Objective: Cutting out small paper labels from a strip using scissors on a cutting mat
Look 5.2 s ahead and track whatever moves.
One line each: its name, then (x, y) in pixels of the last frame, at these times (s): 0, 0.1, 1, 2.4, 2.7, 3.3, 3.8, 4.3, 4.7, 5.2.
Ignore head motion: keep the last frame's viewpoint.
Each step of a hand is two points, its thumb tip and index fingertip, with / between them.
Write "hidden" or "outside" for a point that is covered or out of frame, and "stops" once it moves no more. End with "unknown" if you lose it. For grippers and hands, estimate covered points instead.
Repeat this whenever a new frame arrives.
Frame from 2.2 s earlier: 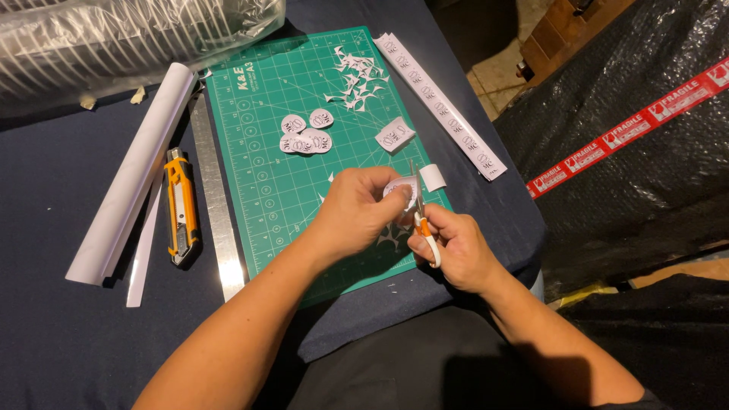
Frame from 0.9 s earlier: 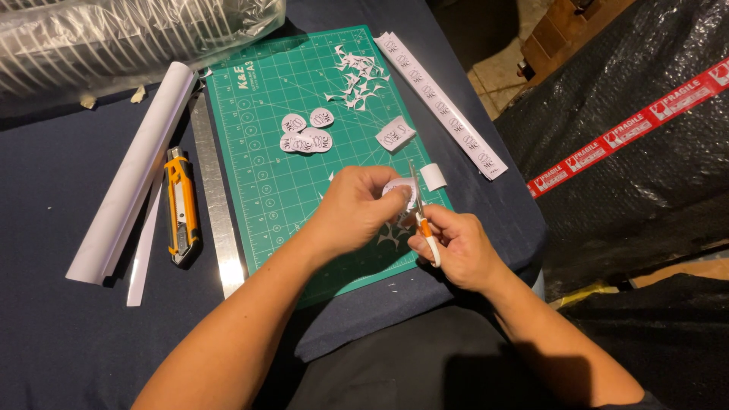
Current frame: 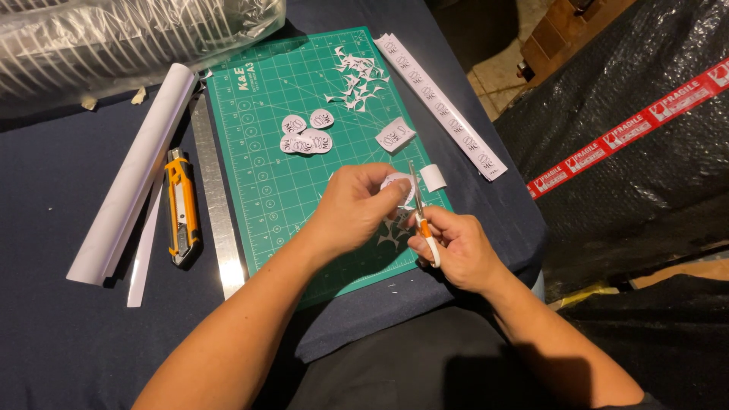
round paper label: (398, 188) (398, 188) (398, 191) (396, 196) (396, 196) (394, 203) stops
left hand: (404, 188)/(405, 202) (404, 188)/(404, 203) (408, 192)/(411, 205) (407, 202)/(406, 217) (405, 203)/(401, 218) (403, 212)/(402, 226) stops
right hand: (410, 240)/(406, 229) (409, 241)/(404, 230) (408, 238)/(408, 234) (411, 243)/(407, 235) (410, 245)/(407, 237) (413, 252)/(410, 244) (415, 255)/(410, 247) stops

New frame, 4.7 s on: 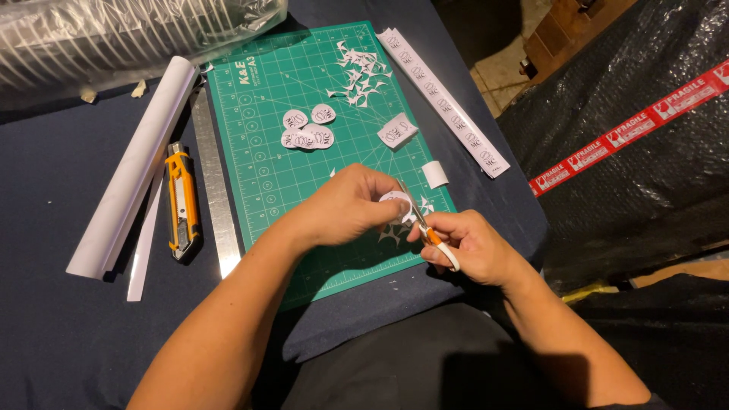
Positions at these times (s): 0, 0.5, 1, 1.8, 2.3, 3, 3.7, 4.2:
orange and white scissors: (423, 224) (422, 225) (427, 225) (466, 196) (466, 196) (465, 198) (462, 199) (453, 195)
round paper label: (396, 203) (394, 204) (395, 205) (315, 133) stops
square paper label: (398, 131) (398, 131) (398, 131) (398, 131) (404, 127) (397, 134) (415, 164) (406, 189)
left hand: (408, 212)/(406, 227) (404, 214)/(404, 227) (404, 216)/(405, 228) (307, 114)/(306, 111) (402, 142)/(384, 127) (390, 143)/(382, 136) (403, 152)/(414, 145) (406, 191)/(406, 183)
right hand: (421, 253)/(413, 244) (419, 255)/(412, 246) (422, 252)/(415, 244) (448, 215)/(443, 198) (447, 213)/(443, 196) (446, 217)/(442, 198) (444, 214)/(439, 197) (429, 215)/(435, 189)

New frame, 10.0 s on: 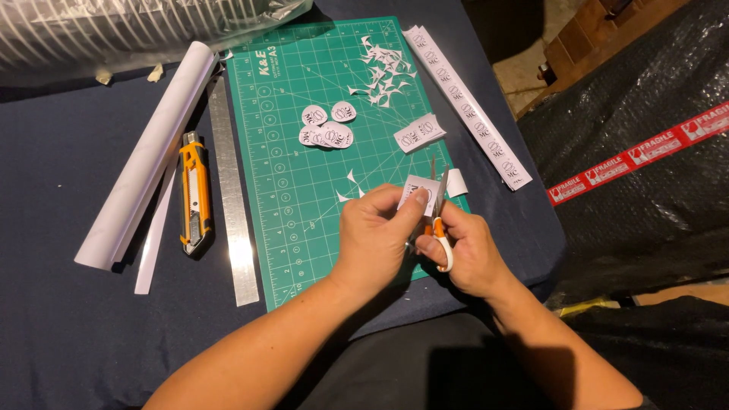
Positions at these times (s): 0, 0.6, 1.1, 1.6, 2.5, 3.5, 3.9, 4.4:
orange and white scissors: (437, 219) (436, 219) (444, 217) (487, 180) (459, 224) (452, 237) (443, 242) (445, 238)
square paper label: (420, 195) (418, 195) (415, 194) (430, 201) (427, 205) hidden hidden (402, 225)
left hand: (423, 196)/(427, 203) (420, 195)/(425, 203) (421, 191)/(432, 186) (431, 210)/(432, 200) (434, 193)/(437, 199) (442, 217)/(444, 193) (441, 225)/(443, 218) (422, 177)/(418, 156)
right hand: (410, 235)/(420, 235) (410, 240)/(420, 241) (417, 236)/(424, 235) (439, 193)/(458, 169) (483, 247)/(428, 247) (480, 255)/(425, 263) (468, 266)/(416, 273) (473, 260)/(419, 265)

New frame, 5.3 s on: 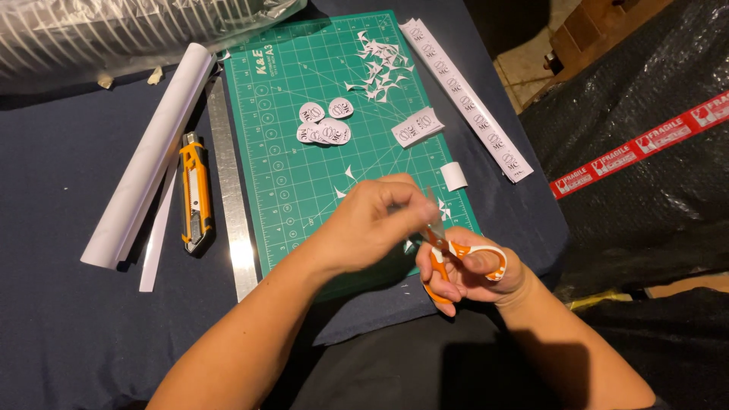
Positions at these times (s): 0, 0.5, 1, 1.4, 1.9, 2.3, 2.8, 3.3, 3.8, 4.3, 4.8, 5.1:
left hand: (438, 222)/(430, 230) (434, 213)/(429, 232) (436, 216)/(423, 234) (438, 229)/(422, 238) (436, 214)/(425, 240) (437, 224)/(422, 239) (438, 231)/(429, 233) (439, 207)/(429, 226) (444, 224)/(422, 225) (439, 200)/(424, 227) (433, 207)/(414, 227) (427, 207)/(420, 226)
right hand: (469, 264)/(420, 277) (467, 259)/(420, 271) (469, 260)/(421, 276) (465, 264)/(417, 280) (474, 262)/(428, 281) (472, 263)/(426, 280) (471, 262)/(424, 279) (449, 262)/(406, 271) (455, 255)/(407, 267) (451, 256)/(405, 269) (465, 258)/(416, 277) (468, 257)/(419, 276)

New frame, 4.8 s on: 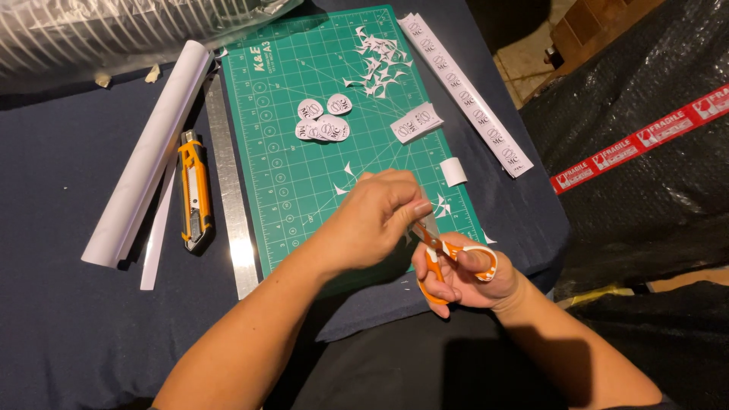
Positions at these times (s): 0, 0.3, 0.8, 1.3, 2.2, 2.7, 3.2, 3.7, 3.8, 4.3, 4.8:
orange and white scissors: (435, 241) (437, 242) (444, 238) (470, 254) (470, 241) (462, 246) (480, 251) (483, 250) (482, 251) (466, 256) (459, 251)
left hand: (431, 203)/(413, 223) (426, 203)/(419, 222) (439, 120)/(410, 154) (662, 106)/(666, 102) (481, 238)/(475, 241) (487, 182)/(461, 223) (461, 236)/(460, 240) (408, 160)/(406, 167) (397, 148)/(402, 188) (476, 252)/(466, 250) (474, 221)/(448, 246)
right hand: (464, 254)/(415, 273) (467, 253)/(419, 272) (473, 245)/(422, 263) (472, 260)/(452, 277) (514, 257)/(437, 258) (502, 264)/(428, 266) (515, 286)/(435, 265) (527, 279)/(451, 277) (527, 276)/(450, 277) (506, 283)/(436, 273) (501, 268)/(430, 283)

